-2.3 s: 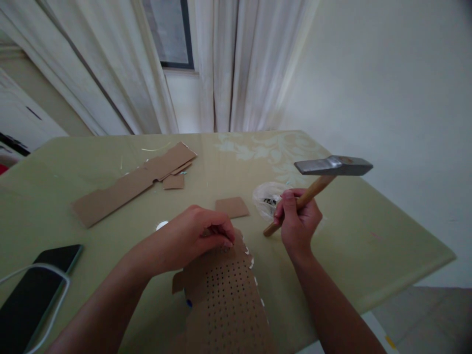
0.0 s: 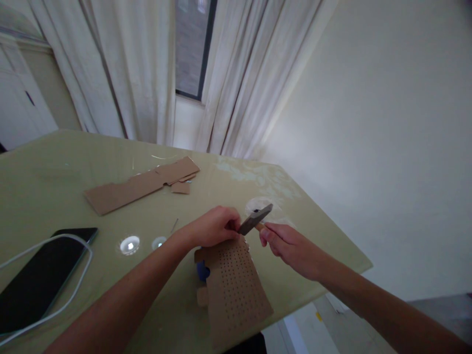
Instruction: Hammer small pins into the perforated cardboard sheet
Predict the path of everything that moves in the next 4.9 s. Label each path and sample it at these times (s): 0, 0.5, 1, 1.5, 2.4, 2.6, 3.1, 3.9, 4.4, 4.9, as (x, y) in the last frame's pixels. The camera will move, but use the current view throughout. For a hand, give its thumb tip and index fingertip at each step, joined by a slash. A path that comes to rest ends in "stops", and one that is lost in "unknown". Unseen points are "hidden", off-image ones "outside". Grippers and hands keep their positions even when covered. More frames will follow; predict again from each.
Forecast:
wooden-handled hammer: (263, 229) (269, 225) (269, 220) (261, 229) (271, 217) (260, 229) (267, 223) (257, 231) (272, 209) (281, 200)
perforated cardboard sheet: (233, 284) (233, 283) (233, 283) (233, 284) (233, 283) (233, 285) (232, 283) (235, 283) (228, 266) (228, 266)
left hand: (237, 237)/(235, 236) (237, 237)/(237, 236) (236, 237)/(237, 236) (236, 237)/(236, 236) (235, 237)/(236, 236) (235, 238)/(234, 238) (234, 238)/(235, 237) (227, 261)/(228, 237) (218, 231)/(219, 214) (178, 221)/(169, 221)
right hand: (262, 227)/(267, 246) (264, 222)/(268, 241) (264, 218)/(268, 239) (259, 223)/(265, 243) (262, 217)/(266, 236) (257, 224)/(265, 243) (260, 221)/(265, 240) (251, 228)/(258, 247) (267, 205)/(266, 221) (286, 192)/(274, 200)

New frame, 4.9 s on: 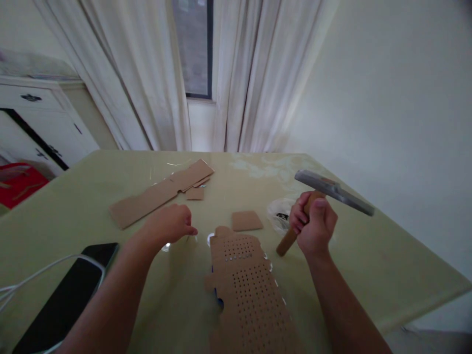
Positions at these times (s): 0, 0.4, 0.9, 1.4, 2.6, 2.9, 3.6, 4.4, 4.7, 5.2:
wooden-handled hammer: (310, 205) (321, 204) (304, 204) (311, 201) stops
perforated cardboard sheet: (247, 290) (247, 290) (247, 290) (247, 290) (251, 293) (250, 294) (252, 293) (252, 293) (254, 292) (253, 299)
small metal pin: (187, 238) (194, 231) (201, 229) (251, 213) (267, 242) (265, 243) (265, 243) (264, 244) stops
left hand: (192, 230)/(184, 230) (187, 234)/(185, 236) (194, 232)/(190, 236) (234, 217)/(232, 216) (252, 244)/(258, 248) (253, 246)/(257, 252) (253, 246)/(257, 254) (251, 248)/(255, 255) (252, 247)/(257, 254) (250, 249)/(253, 256)
right hand: (317, 195)/(301, 205) (304, 204)/(302, 223) (290, 208)/(291, 227) (297, 202)/(295, 222) (296, 201)/(296, 223) stops

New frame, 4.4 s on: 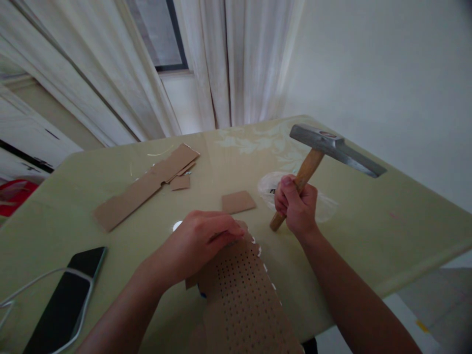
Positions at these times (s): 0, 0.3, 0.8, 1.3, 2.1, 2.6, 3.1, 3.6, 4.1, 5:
small metal pin: (244, 232) (244, 232) (245, 234) (244, 229) (224, 212) (222, 224) (220, 216) (246, 238) (248, 242) (249, 242)
left hand: (238, 235)/(242, 241) (238, 234)/(244, 240) (238, 234)/(243, 240) (232, 222)/(243, 226) (230, 214)/(231, 207) (224, 226)/(218, 239) (222, 216)/(221, 223) (245, 239)/(255, 243) (246, 241)/(260, 249) (247, 240)/(258, 249)

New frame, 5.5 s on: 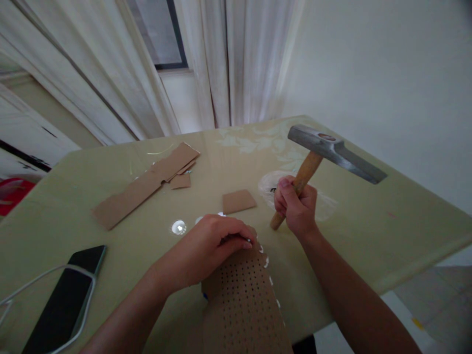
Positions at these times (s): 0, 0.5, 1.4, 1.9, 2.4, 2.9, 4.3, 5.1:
wooden-handled hammer: (306, 171) (306, 171) (306, 171) (306, 172) (305, 171) (303, 213) (316, 237) (313, 232)
perforated cardboard sheet: (240, 285) (240, 285) (240, 284) (240, 284) (240, 289) (238, 310) (241, 311) (245, 303)
small metal pin: (251, 242) (251, 243) (252, 243) (252, 243) (252, 243) (256, 240) (261, 242) hidden
left hand: (249, 242)/(259, 249) (251, 241)/(259, 249) (252, 242)/(259, 250) (252, 242)/(260, 251) (252, 241)/(260, 251) (253, 240)/(257, 248) (255, 241)/(257, 245) (259, 264)/(260, 236)
right hand: (282, 178)/(288, 203) (281, 178)/(287, 204) (281, 178)/(287, 204) (280, 179)/(286, 204) (285, 179)/(287, 198) (301, 210)/(306, 234) (297, 240)/(326, 262) (292, 231)/(315, 254)

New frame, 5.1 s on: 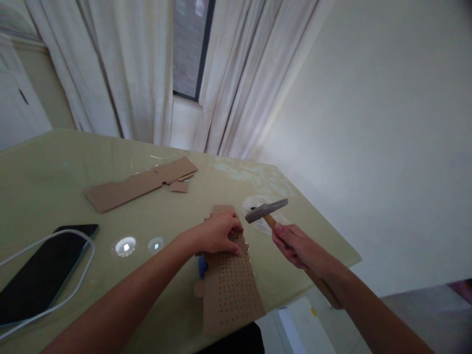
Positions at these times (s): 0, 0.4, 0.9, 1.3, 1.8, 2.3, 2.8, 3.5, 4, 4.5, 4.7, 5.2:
wooden-handled hammer: (277, 229) (273, 236) (271, 242) (267, 244) (284, 249) (290, 246) (260, 237) (261, 228) stops
perforated cardboard sheet: (228, 279) (228, 279) (228, 280) (229, 280) (234, 275) (234, 275) (222, 268) (219, 264) (230, 250) (219, 237) (220, 242) (227, 242)
small metal pin: hidden hidden hidden hidden hidden (188, 302) hidden hidden (196, 245) hidden hidden hidden
left hand: (239, 255)/(241, 237) (241, 256)/(239, 236) (240, 254)/(236, 236) (240, 255)/(236, 235) (235, 267)/(237, 251) (194, 293)/(194, 286) (201, 272)/(190, 250) (203, 259)/(192, 243) (210, 242)/(199, 227) (196, 218)/(194, 209) (196, 226)/(197, 221) (197, 229)/(191, 237)
right hand: (268, 224)/(276, 246) (265, 229)/(274, 251) (261, 235)/(269, 255) (259, 236)/(267, 257) (271, 245)/(268, 257) (266, 230)/(266, 232) (234, 215)/(235, 218) (229, 222)/(231, 222) (246, 215)/(236, 216) (228, 207)/(225, 204) (225, 215)/(225, 212) (228, 213)/(225, 210)

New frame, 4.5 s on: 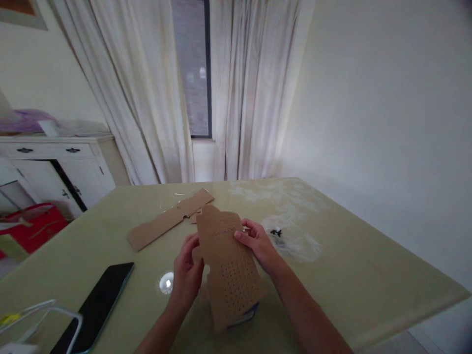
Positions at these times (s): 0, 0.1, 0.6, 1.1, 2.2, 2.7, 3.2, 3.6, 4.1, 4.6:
perforated cardboard sheet: (228, 266) (229, 273) (236, 272) (237, 272) (239, 271) (235, 274) (234, 271) (233, 272) (235, 279) (232, 277)
small metal pin: hidden hidden hidden hidden hidden hidden (177, 244) (177, 262) hidden hidden
left hand: (208, 247)/(207, 238) (209, 256)/(210, 251) (210, 260)/(206, 268) (215, 266)/(207, 264) (196, 255)/(198, 241) (206, 261)/(213, 259) (179, 242)/(177, 243) (175, 257)/(173, 261) (215, 271)/(216, 261) (201, 254)/(202, 246)
right hand: (235, 233)/(236, 230) (233, 242)/(238, 238) (236, 240)/(238, 236) (236, 241)/(230, 237) (235, 240)/(231, 243) (228, 247)/(229, 257) (232, 240)/(231, 250) (234, 238)/(231, 245) (232, 251)/(228, 249) (230, 248)/(227, 249)

